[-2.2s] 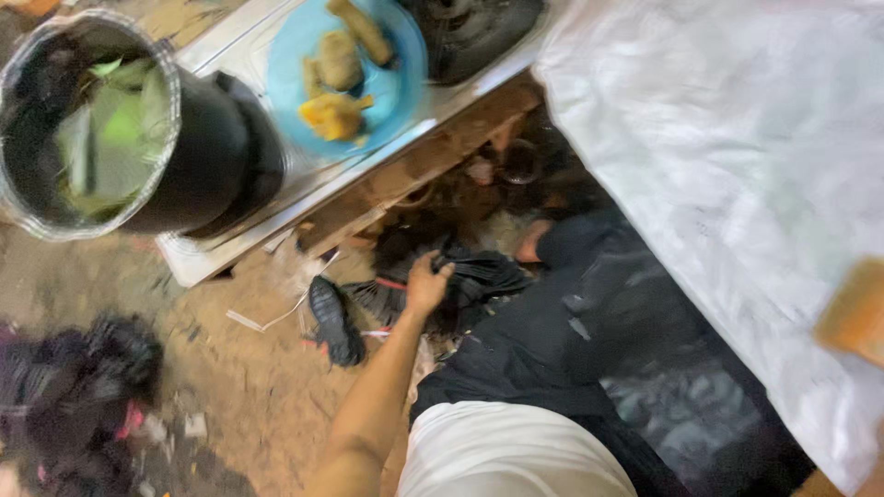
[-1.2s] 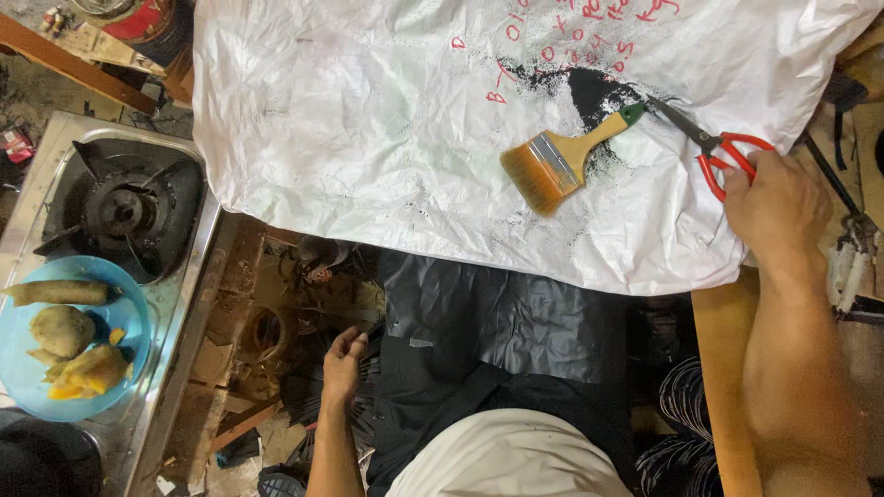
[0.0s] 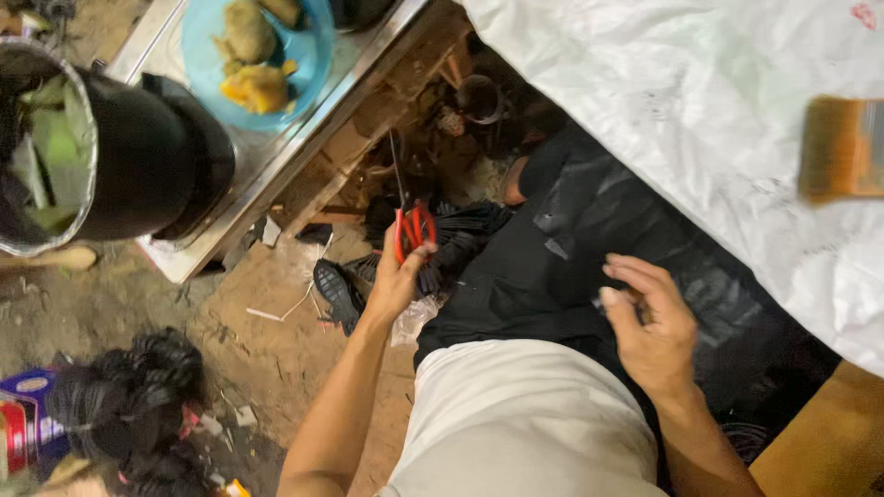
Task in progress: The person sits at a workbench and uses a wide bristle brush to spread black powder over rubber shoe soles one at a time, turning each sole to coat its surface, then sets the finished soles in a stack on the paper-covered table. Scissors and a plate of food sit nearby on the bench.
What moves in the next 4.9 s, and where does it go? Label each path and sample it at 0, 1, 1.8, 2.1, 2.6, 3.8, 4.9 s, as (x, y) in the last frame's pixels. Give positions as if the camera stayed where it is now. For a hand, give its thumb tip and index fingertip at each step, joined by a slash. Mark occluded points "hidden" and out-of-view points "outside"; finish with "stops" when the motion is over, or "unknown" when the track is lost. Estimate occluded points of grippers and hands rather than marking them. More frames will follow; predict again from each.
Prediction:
red-handled scissors: (409, 214) (424, 203) (434, 187) (428, 200) (432, 214) (455, 296) (520, 290)
large tied bundle of black rubber soles: (435, 242) (435, 242) (435, 242) (420, 224) (420, 218) (397, 214) (405, 243)
left hand: (423, 253)/(418, 222) (437, 259)/(432, 226) (407, 242)/(398, 203) (404, 196)/(353, 226) (404, 192)/(344, 207) (332, 244)/(375, 197) (396, 248)/(344, 239)
right hand: (603, 290)/(608, 265) (440, 235)/(441, 199) (451, 213)/(446, 187) (438, 251)/(441, 212) (439, 260)/(439, 244) (479, 304)/(463, 319) (531, 301)/(511, 313)

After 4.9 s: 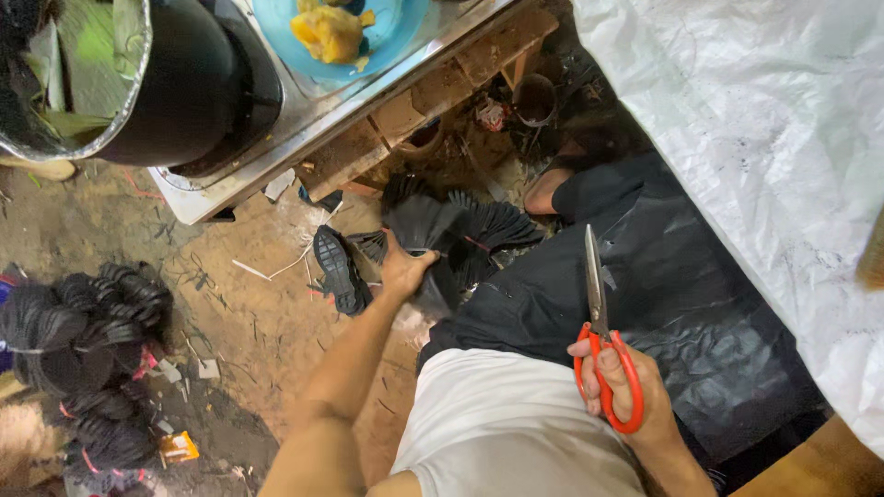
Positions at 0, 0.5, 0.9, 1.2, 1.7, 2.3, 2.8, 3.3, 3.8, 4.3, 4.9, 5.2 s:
red-handled scissors: (602, 335) (546, 277) (587, 275) (592, 279) (645, 287) (802, 442) outside outside hidden hidden hidden hidden
large tied bundle of black rubber soles: (439, 242) (434, 222) stops
small string-tied stack of black rubber soles: hidden hidden hidden hidden (388, 293) (660, 17) outside outside stops
left hand: (440, 248)/(384, 226) (426, 208)/(360, 249) (419, 223)/(362, 254) (415, 227)/(366, 251) (383, 284)/(379, 281) (675, 110)/outside (853, 6)/outside (668, 189)/(697, 148) (477, 201)/(469, 191) (498, 80)/(483, 85) (486, 134)/(462, 126) (481, 146)/(471, 154)
right hand: (607, 347)/(574, 351) (582, 317)/(559, 322) (625, 314)/(597, 318) (633, 319)/(603, 322) (653, 332)/(625, 326) (703, 409)/(673, 394) outside outside (730, 370)/(740, 363) unknown

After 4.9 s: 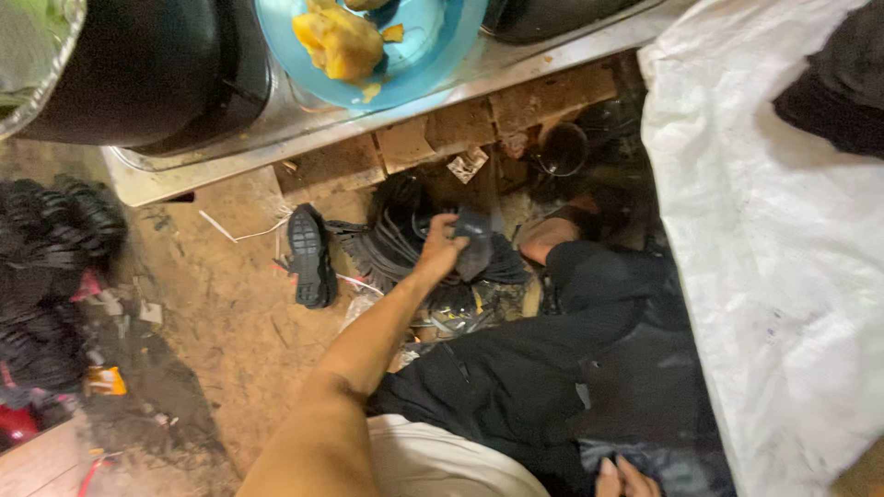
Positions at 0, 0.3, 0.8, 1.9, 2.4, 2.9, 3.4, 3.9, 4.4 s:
wide bristle brush with green-tipped wooden handle: outside outside outside outside (804, 471) (807, 452) (748, 487) outside outside
left hand: (481, 227)/(461, 202) (472, 241)/(462, 235) (429, 219)/(424, 230) (455, 299)/(454, 279) outside (507, 489)/(531, 460) outside outside outside
right hand: (609, 457)/(623, 456) (609, 477)/(621, 475) (609, 479)/(622, 476) outside outside outside outside outside outside

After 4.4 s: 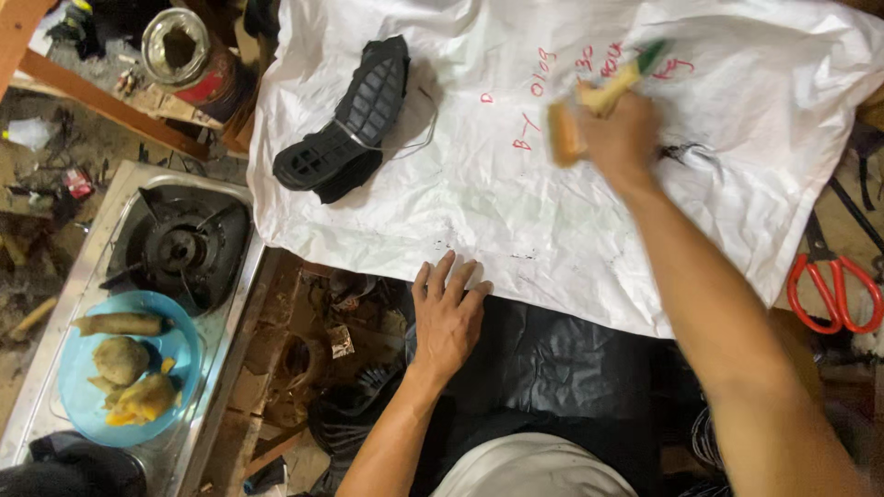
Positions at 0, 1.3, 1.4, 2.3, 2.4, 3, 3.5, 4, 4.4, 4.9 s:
wide bristle brush with green-tipped wooden handle: (598, 104) (648, 136) (656, 137) (564, 145) (527, 217) (534, 195) (574, 91) (527, 209) (546, 161) (572, 82)
black rubber shoe sole: hidden (507, 174) (516, 203) (517, 207) (528, 184) (526, 177) (524, 185) (525, 173) stops
left hand: (480, 300)/(487, 282) (467, 239)/(459, 208) (480, 262)/(467, 229) (475, 258)/(471, 235) (476, 255)/(473, 232) (481, 247)/(471, 224) stops
right hand: (572, 92)/(590, 99) (626, 151)/(639, 143) (637, 148)/(648, 138) (539, 172)/(543, 158) (531, 213)/(528, 197) (534, 212)/(535, 192) (562, 117)/(575, 104) (539, 220)/(532, 206) (531, 195)/(534, 176) (571, 105)/(590, 98)

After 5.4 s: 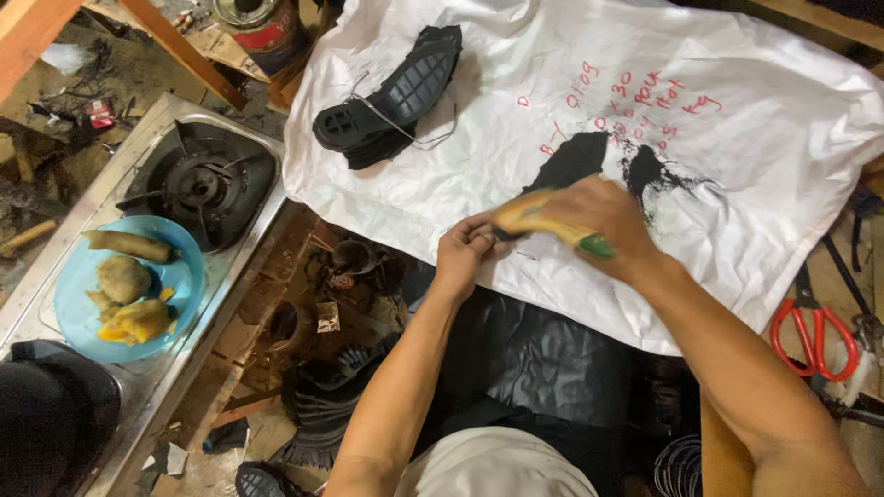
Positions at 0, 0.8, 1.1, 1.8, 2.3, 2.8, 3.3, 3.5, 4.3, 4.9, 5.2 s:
wide bristle brush with green-tipped wooden handle: (544, 221) (638, 180) (539, 174) (523, 196) (581, 141) (654, 131) (554, 157) (540, 164) (611, 143) (605, 141) (602, 143)
black rubber shoe sole: (555, 179) (520, 179) (521, 196) (533, 178) (524, 189) (541, 167) (518, 192) (517, 187) (378, 77) (347, 77) (351, 90)
left hand: (489, 234)/(492, 213) (487, 214)/(481, 201) (483, 226)/(478, 211) (476, 226)/(481, 212) (479, 225)/(481, 210) (484, 213)/(483, 195) (474, 223)/(480, 217) (474, 226)/(479, 220) (334, 90)/(342, 69) (291, 92)/(279, 98) (337, 124)/(306, 131)
right hand: (561, 236)/(542, 221) (612, 188)/(617, 175) (532, 189)/(542, 179) (529, 195)/(538, 188) (574, 148)/(591, 149) (629, 141)/(633, 136) (533, 175)/(545, 172) (545, 166)/(561, 166) (593, 153)/(603, 155) (587, 151)/(597, 153) (583, 152)/(594, 157)

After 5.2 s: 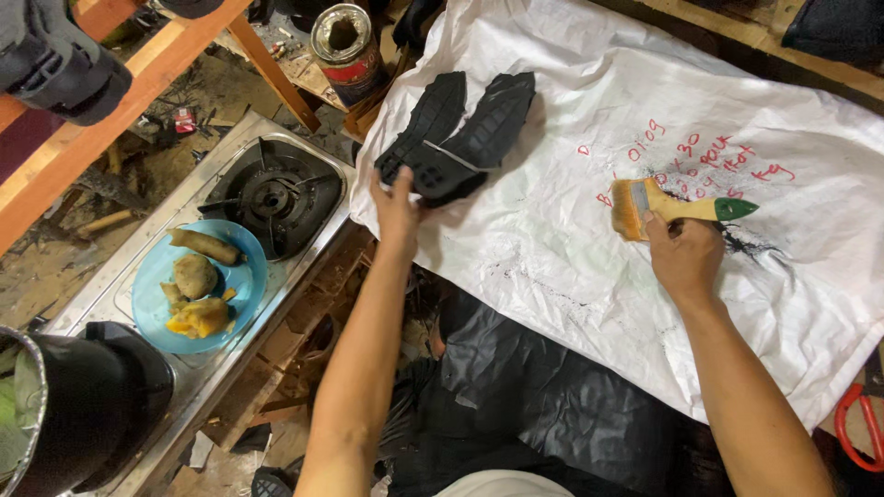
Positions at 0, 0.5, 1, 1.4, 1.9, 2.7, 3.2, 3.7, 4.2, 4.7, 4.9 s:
wide bristle brush with green-tipped wooden handle: (668, 208) (663, 213) (723, 214) (606, 242) (636, 226) (592, 270) (598, 257) (607, 224) (672, 174) (745, 186) (692, 200)
small string-tied stack of black rubber soles: (470, 145) (488, 148) (481, 154) stops
black rubber shoe sole: hidden hidden (583, 258) (562, 275) (593, 250) (604, 232) (605, 226) (594, 242) (590, 244) (580, 244) (576, 249)
left hand: (407, 164)/(375, 166) (476, 213)/(457, 184) (537, 304)/(528, 270) (519, 303)/(512, 275) (518, 296)/(517, 273) (545, 284)/(533, 244) (549, 285)/(537, 248) (541, 288)/(533, 255) (532, 282)/(529, 256) (537, 258)/(532, 247) (526, 264)/(530, 259)
right hand: (647, 215)/(658, 221) (645, 221)/(658, 230) (694, 218)/(699, 221) (601, 252)/(611, 248) (618, 238)/(630, 225) (602, 277)/(609, 264) (595, 263)/(606, 256) (603, 232)/(621, 227) (658, 185)/(678, 190) (710, 193)/(714, 181) (661, 215)/(665, 206)

